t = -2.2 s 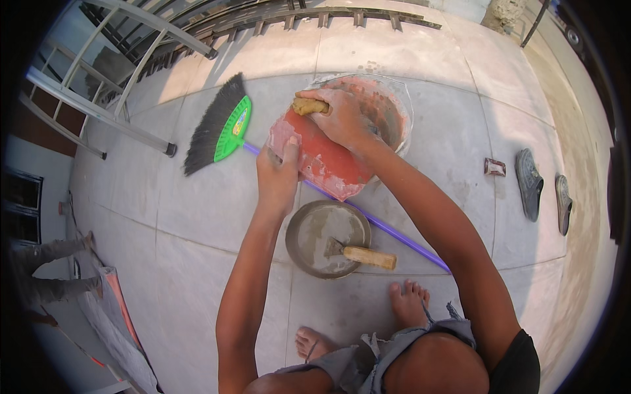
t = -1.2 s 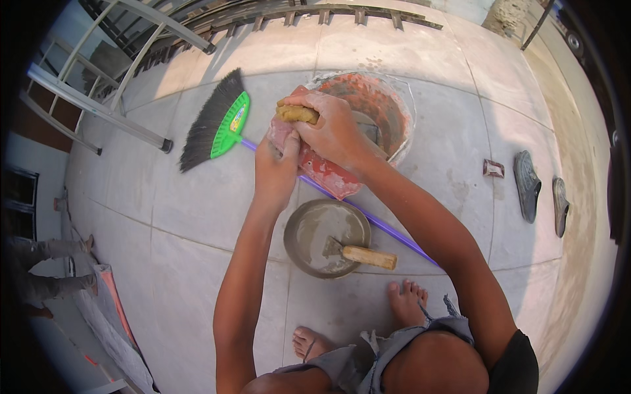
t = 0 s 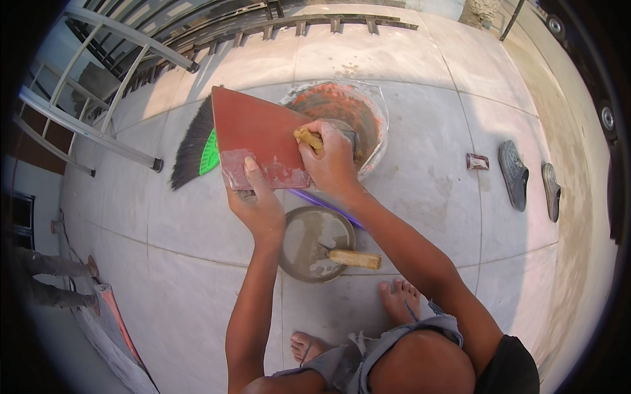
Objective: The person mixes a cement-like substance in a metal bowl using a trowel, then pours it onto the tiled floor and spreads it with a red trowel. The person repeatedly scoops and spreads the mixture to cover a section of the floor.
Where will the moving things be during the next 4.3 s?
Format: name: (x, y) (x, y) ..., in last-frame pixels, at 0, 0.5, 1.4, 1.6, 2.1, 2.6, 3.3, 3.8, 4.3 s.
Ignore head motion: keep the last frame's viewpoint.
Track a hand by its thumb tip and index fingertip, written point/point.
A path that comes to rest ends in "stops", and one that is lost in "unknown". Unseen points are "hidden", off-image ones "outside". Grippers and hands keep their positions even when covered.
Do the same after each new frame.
red plastic spreader: (260, 141) (266, 140) (271, 135) (264, 133) (298, 146) (287, 150) (267, 140) (269, 138) (256, 135)
yellow sponge: (310, 139) (314, 107) (305, 111) (330, 113) (353, 141) (355, 151) (312, 155) (320, 126) (307, 156)
left hand: (247, 160)/(239, 148) (250, 158)/(238, 147) (257, 154)/(250, 144) (244, 158)/(238, 147) (273, 191)/(294, 163) (256, 163)/(267, 151) (265, 156)/(266, 146) (267, 151)/(267, 144) (256, 156)/(256, 147)
right hand: (302, 137)/(306, 128) (306, 116)/(311, 109) (297, 113)/(300, 103) (318, 118)/(320, 108) (345, 100)/(325, 108) (334, 131)/(328, 131) (320, 159)/(304, 139) (319, 135)/(306, 120) (309, 151)/(304, 139)

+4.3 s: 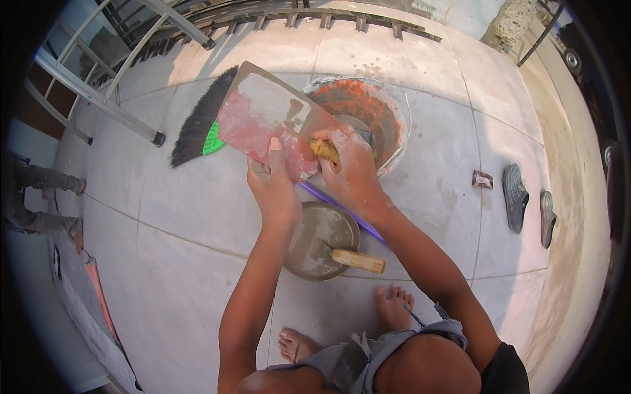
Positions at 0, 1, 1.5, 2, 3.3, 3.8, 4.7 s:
red plastic spreader: (276, 120) (284, 117) (296, 137) (312, 143) (332, 169) (329, 175) (332, 167)
yellow sponge: (324, 150) (318, 134) (314, 116) (318, 92) (319, 119) (309, 136) (332, 126)
left hand: (274, 142)/(273, 133) (294, 140)/(294, 134) (303, 153)/(295, 137) (297, 148)/(291, 128) (298, 156)/(308, 146) (293, 154)/(304, 145) (290, 146)/(307, 142)
right hand: (327, 145)/(324, 132) (317, 131)/(306, 112) (310, 122)/(303, 107) (313, 105)/(299, 91) (318, 127)/(306, 121) (312, 142)/(295, 139) (332, 136)/(318, 132)

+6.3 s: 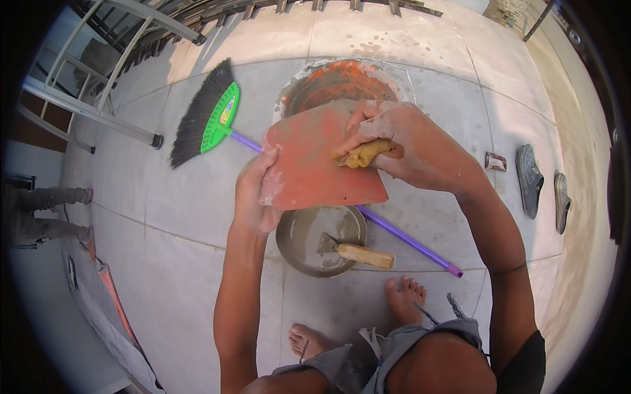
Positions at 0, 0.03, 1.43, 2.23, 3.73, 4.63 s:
red plastic spreader: (321, 160) (320, 160) (257, 132) (247, 129) (260, 340) (263, 383)
yellow sponge: (367, 152) (362, 144) (329, 121) (297, 165) (338, 121) hidden
round metal bowl: (321, 238) (321, 238) (321, 238) (321, 238) (325, 227) (306, 248)
wooden-handled trowel: (355, 252) (355, 252) (355, 252) (355, 252) (367, 238) (354, 245)
left hand: (268, 152)/(286, 143) (269, 153)/(286, 143) (242, 150)/(233, 138) (242, 151)/(229, 142) (248, 362)/(249, 351) outside
right hand: (363, 143)/(342, 139) (363, 138)/(342, 134) (329, 129)/(317, 115) (302, 159)/(283, 141) (363, 217)/(360, 195) (353, 228)/(346, 209)

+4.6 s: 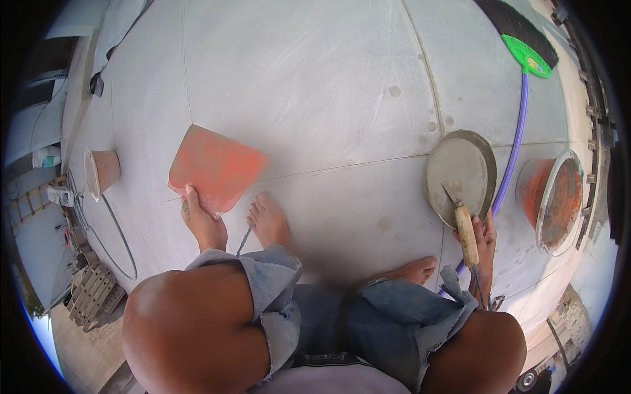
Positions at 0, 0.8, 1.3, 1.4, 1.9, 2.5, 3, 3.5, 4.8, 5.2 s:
red plastic spreader: (215, 169) (181, 172) (145, 115) (139, 104) (136, 138) (122, 172) (168, 122) (187, 115) (175, 100) (175, 100)
round metal bowl: (460, 179) (300, 48) (222, 0) (227, 5) (233, 31) (234, 38) (221, 22) (221, 22) (225, 27) (245, 5)
wooden-handled trowel: (462, 222) (389, 100) (292, 8) (293, 14) (283, 42) (282, 50) (257, 38) (243, 26) (270, 20) (293, 1)
left hand: (186, 187)/(193, 178) (165, 192)/(172, 182) (123, 134)/(133, 128) (117, 123)/(128, 118) (111, 156)/(123, 152) (99, 201)/(115, 196) (157, 147)/(163, 139) (175, 135)/(186, 132) (223, 80)/(230, 86) (241, 55)/(245, 57)
right hand: (477, 217)/(480, 200) (395, 77)/(407, 56) outside outside (278, 25)/(277, 17) (277, 28)/(276, 20) (256, 27)/(291, 23) (244, 36)/(260, 19) (262, 20)/(275, 7) outside

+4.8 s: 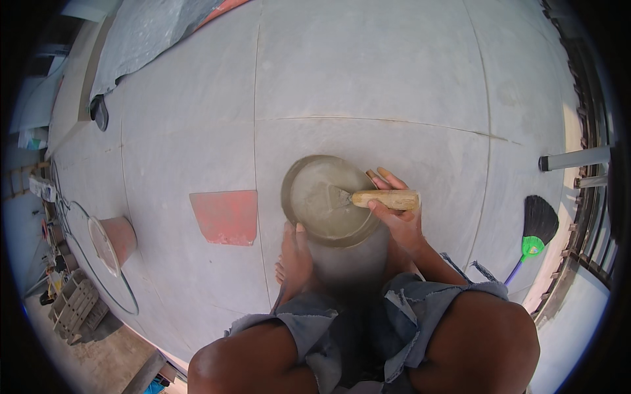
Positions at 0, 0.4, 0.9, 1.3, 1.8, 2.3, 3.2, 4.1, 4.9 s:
round metal bowl: (330, 200) (361, 182) (413, 168) (431, 172) (432, 171) (440, 171) stops
wooden-handled trowel: (375, 199) (403, 184) (447, 180) (460, 189) (474, 195) (492, 197) (464, 190) (471, 186) (464, 192)
left hand: (297, 226)/(295, 220) (323, 206)/(320, 195) (374, 192)/(366, 174) (391, 199)/(382, 174) (400, 203)/(387, 173) (411, 204)/(395, 172) (417, 201)/(393, 166) (419, 201)/(393, 166) (422, 201)/(404, 178)
right hand: (371, 204)/(380, 170) (401, 188)/(411, 159) (444, 179)/(455, 154) (461, 188)/(471, 166) (474, 201)/(481, 189) (483, 223)/(499, 198) (462, 223)/(466, 192) (470, 216)/(476, 186) (465, 223)/(462, 194)

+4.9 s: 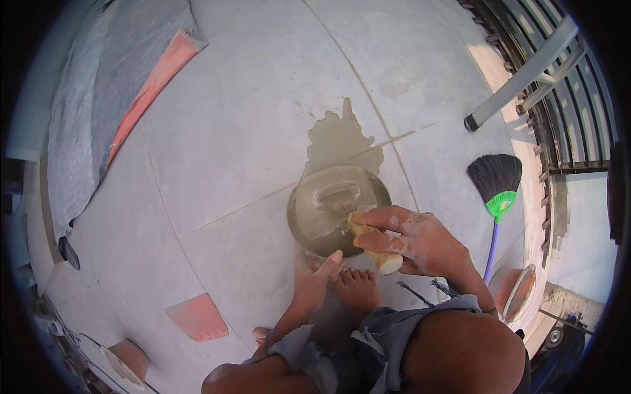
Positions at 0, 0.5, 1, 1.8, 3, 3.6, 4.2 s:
round metal bowl: (338, 211) (338, 211) (338, 212) (332, 223) (232, 281) stops
wooden-handled trowel: (365, 230) (359, 226) (362, 218) (356, 237) (269, 287) (268, 295) (268, 295)
left hand: (337, 251)/(317, 232) (340, 250)/(318, 232) (339, 252)/(317, 232) (329, 267)/(315, 243) (253, 307)/(240, 290) (211, 329)/(196, 337) (201, 331)/(203, 335)
right hand: (383, 256)/(357, 239) (377, 254)/(353, 235) (383, 240)/(355, 224) (378, 263)/(354, 250) (282, 294)/(270, 279) (308, 309)/(296, 251) (317, 307)/(313, 257)

